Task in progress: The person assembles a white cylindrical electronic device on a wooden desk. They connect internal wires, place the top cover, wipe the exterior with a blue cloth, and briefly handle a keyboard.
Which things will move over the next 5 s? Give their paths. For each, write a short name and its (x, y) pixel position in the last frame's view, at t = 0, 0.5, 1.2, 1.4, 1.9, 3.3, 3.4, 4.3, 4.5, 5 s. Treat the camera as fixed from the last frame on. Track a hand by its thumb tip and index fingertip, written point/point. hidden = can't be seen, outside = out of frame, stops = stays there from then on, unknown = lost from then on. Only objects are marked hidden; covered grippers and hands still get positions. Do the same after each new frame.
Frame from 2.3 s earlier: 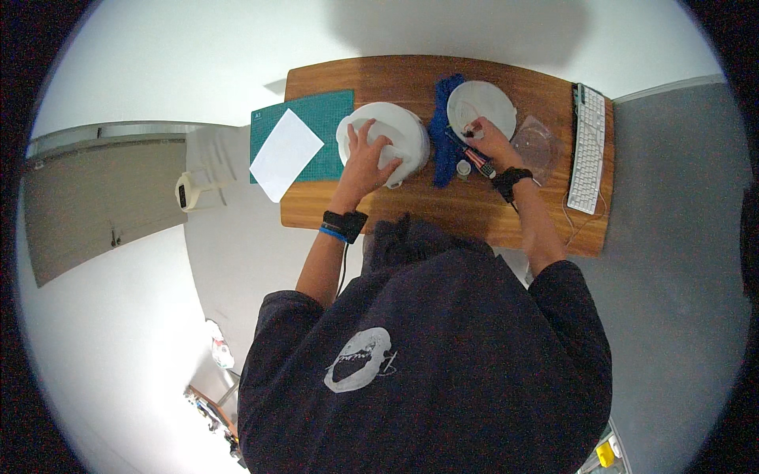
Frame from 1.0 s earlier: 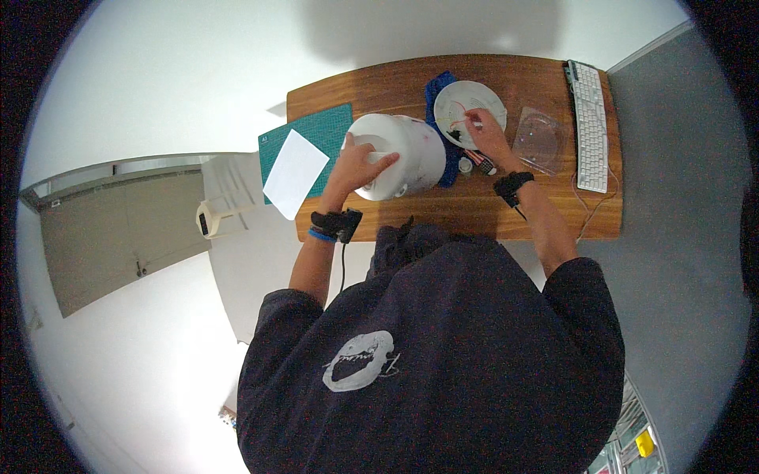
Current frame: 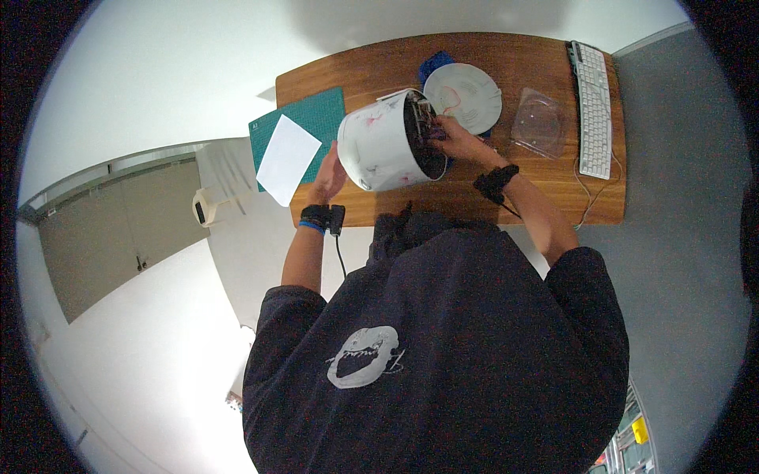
white cylindrical rice cooker body: (390, 142) (393, 143) (390, 156) (391, 157) (393, 156) (382, 159) (382, 158) (376, 158) (369, 161) (366, 157)
round white vented cover: (463, 100) (463, 100) (463, 100) (463, 100) (463, 100) (463, 100) (463, 100) (470, 92) (471, 97) (417, 83)
left hand: (334, 141)/(355, 136) (349, 137)/(340, 124) (375, 147)/(376, 131) (373, 149)/(372, 137) (370, 152)/(367, 141) (360, 165)/(351, 157) (361, 165)/(351, 157) (359, 167)/(349, 155) (354, 170)/(345, 156) (343, 155)/(339, 143)
right hand: (431, 143)/(430, 123) (418, 131)/(409, 115) (404, 140)/(394, 124) (407, 127)/(405, 109) (427, 112)/(426, 103) (410, 140)/(410, 136) (411, 142)/(411, 138) (479, 93)/(488, 68) (494, 98)/(510, 82) (450, 78)/(447, 57)

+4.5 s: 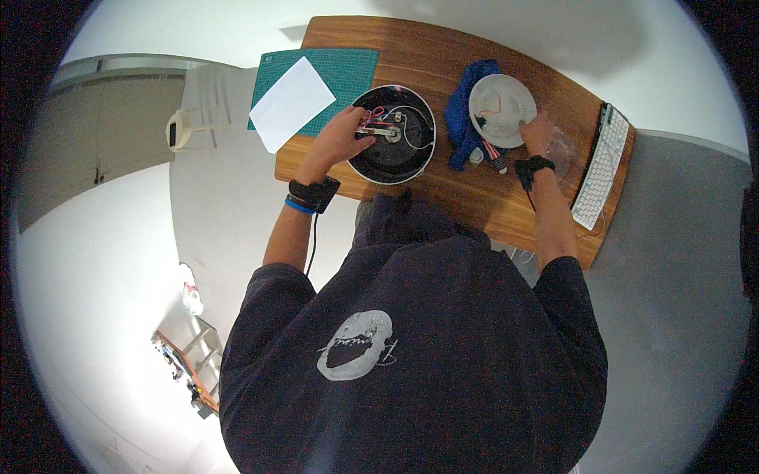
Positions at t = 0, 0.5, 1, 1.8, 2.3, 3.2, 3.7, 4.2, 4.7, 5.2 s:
white cylindrical rice cooker body: (391, 135) (392, 130) (377, 130) (402, 135) (401, 138) (402, 137) (402, 137) (405, 137) stops
round white vented cover: (502, 111) (480, 85) (380, 124) (424, 129) (425, 126) (436, 120) (425, 126) (429, 124) (428, 126) (424, 128)
left hand: (372, 139)/(367, 121) (369, 120)/(368, 106) (330, 94)/(334, 94) (397, 93)/(384, 101) (384, 97)/(400, 93) (377, 95)/(397, 95) (379, 94)/(397, 100) (391, 101)/(396, 98) (388, 100)/(393, 96) (406, 110)/(402, 102)
right hand: (522, 122)/(542, 114) (508, 93)/(514, 74) (413, 172)/(390, 157) (426, 175)/(415, 123) (434, 165)/(424, 115) (431, 161)/(425, 119) (419, 177)/(402, 144) (440, 134)/(448, 94) (465, 109)/(465, 99) (465, 115)/(467, 102)

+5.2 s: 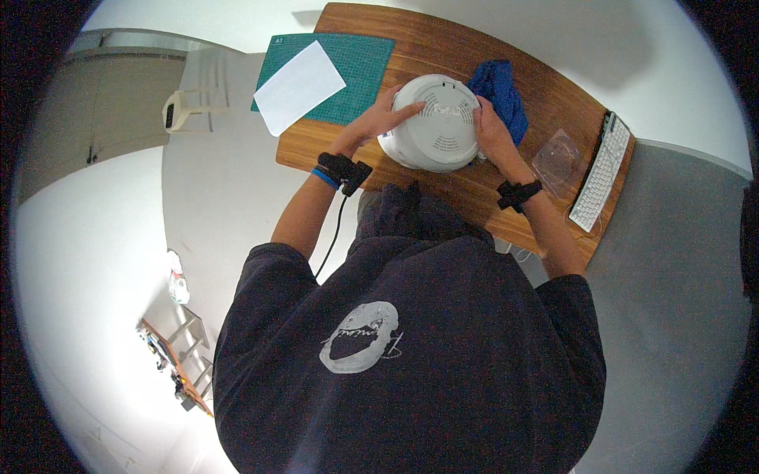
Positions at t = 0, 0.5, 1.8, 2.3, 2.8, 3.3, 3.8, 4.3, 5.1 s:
white cylindrical rice cooker body: (421, 128) (423, 129) (423, 127) (411, 125) (411, 126) (416, 125) (418, 127) (426, 127) (435, 114)
round white vented cover: (435, 121) (437, 122) (434, 118) (413, 97) (413, 98) (421, 103) (419, 123) (435, 123) (454, 106)
left hand: (423, 101)/(415, 93) (423, 106)/(412, 92) (418, 97)/(407, 79) (379, 79)/(377, 74) (378, 82)/(377, 76) (387, 83)/(385, 77) (394, 85)/(401, 79) (375, 80)/(408, 81) (394, 78)/(400, 73)
right hand: (475, 110)/(477, 98) (478, 108)/(478, 97) (452, 175)/(430, 123) (440, 143)/(424, 102) (443, 146)/(425, 110) (447, 153)/(433, 122) (443, 168)/(422, 116) (454, 175)/(446, 118) (454, 148)/(447, 92)

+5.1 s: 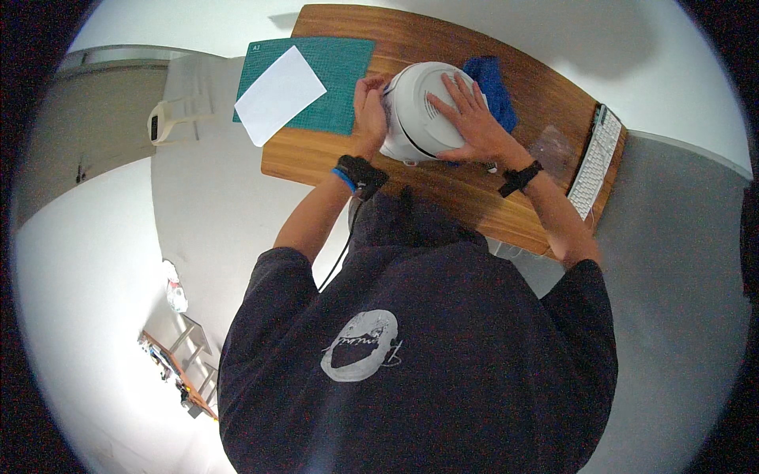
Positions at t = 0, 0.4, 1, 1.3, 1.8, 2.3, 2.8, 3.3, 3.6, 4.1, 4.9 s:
white cylindrical rice cooker body: (417, 118) (415, 106) (431, 94) (442, 92) (431, 80) (419, 76) (405, 70) (410, 74) (409, 75) (408, 77) (426, 90)
round white vented cover: (436, 110) (442, 106) (465, 109) (462, 109) (441, 92) (442, 99) (441, 100) (443, 96) (441, 96) (439, 95) (460, 108)
left hand: (375, 83)/(381, 77) (381, 104)/(369, 102) (431, 90)/(413, 53) (428, 87)/(431, 63) (398, 68)/(401, 47) (396, 72)/(402, 52) (386, 74)/(393, 54) (394, 77)/(401, 56) unknown
right hand: (439, 154)/(429, 97) (433, 149)/(434, 92) (468, 106)/(472, 86) (472, 106)/(469, 86) (447, 93)/(451, 72) (444, 113)/(456, 55) (443, 109)/(451, 58) (444, 105)/(452, 55) (443, 105)/(450, 55) (434, 102)/(445, 53) (463, 110)/(475, 78)

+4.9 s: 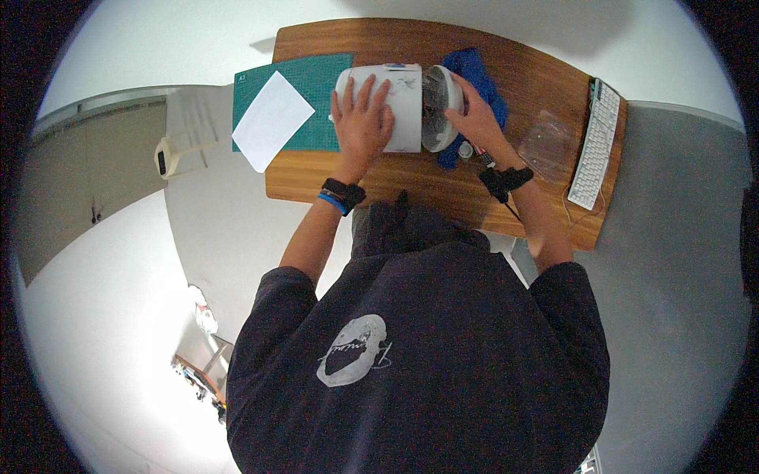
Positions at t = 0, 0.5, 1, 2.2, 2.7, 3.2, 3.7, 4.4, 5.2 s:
white cylindrical rice cooker body: (379, 109) (397, 155) (397, 155) (397, 155) (397, 155) (397, 155) (397, 155) (372, 144) (317, 151)
round white vented cover: (442, 109) (462, 89) (433, 56) (436, 71) (452, 71) (408, 77) (456, 58) (413, 103) (376, 103)
blue cloth: (476, 98) (476, 98) (451, 121) (447, 49) (439, 81) (493, 93) (485, 113) stops
left hand: (386, 109)/(389, 82) (438, 81)/(444, 52) (390, 59)/(381, 55) (412, 55)/(402, 50) (422, 52)/(417, 47) (363, 48)/(366, 55) (401, 48)/(407, 54) (364, 92)/(366, 74) (318, 105)/(321, 88)
right hand: (445, 111)/(453, 75) (475, 97)/(464, 69) (465, 119)/(473, 92) (460, 68)/(461, 32) (437, 88)/(429, 60) (518, 95)/(527, 69) (511, 77)/(480, 61) (420, 132)/(429, 101) (398, 144)/(393, 108)

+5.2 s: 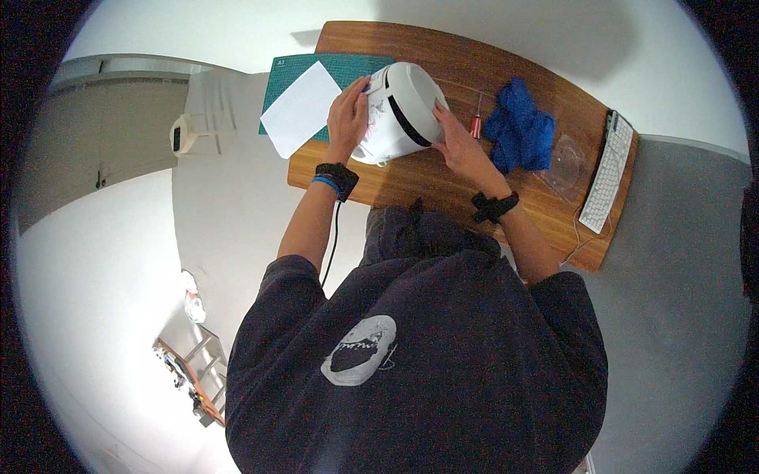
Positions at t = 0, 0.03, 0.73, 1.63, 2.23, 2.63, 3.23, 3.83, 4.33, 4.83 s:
white cylindrical rice cooker body: (388, 120) (387, 120) (373, 120) (372, 118) (367, 110) (376, 108) (383, 102) (393, 94) (389, 98) (378, 102)
round white vented cover: (419, 103) (419, 103) (420, 98) (414, 100) (401, 93) (404, 85) (422, 95) (438, 92) (429, 97) (421, 94)
left hand: (364, 94)/(368, 79) (363, 95)/(368, 80) (369, 93)/(374, 77) (372, 101)/(373, 80) (394, 121)/(390, 91) (400, 112)/(387, 81) (410, 110)/(391, 72) (422, 103)/(414, 72) (417, 110)/(417, 81) (398, 113)/(402, 88)
right hand: (433, 145)/(435, 110) (433, 146)/(435, 110) (413, 130)/(423, 90) (413, 135)/(413, 95) (425, 143)/(426, 93) (435, 126)/(434, 88) (423, 117)/(424, 81) (428, 95)/(439, 67) (425, 110)/(432, 72) (510, 48)/(508, 28)

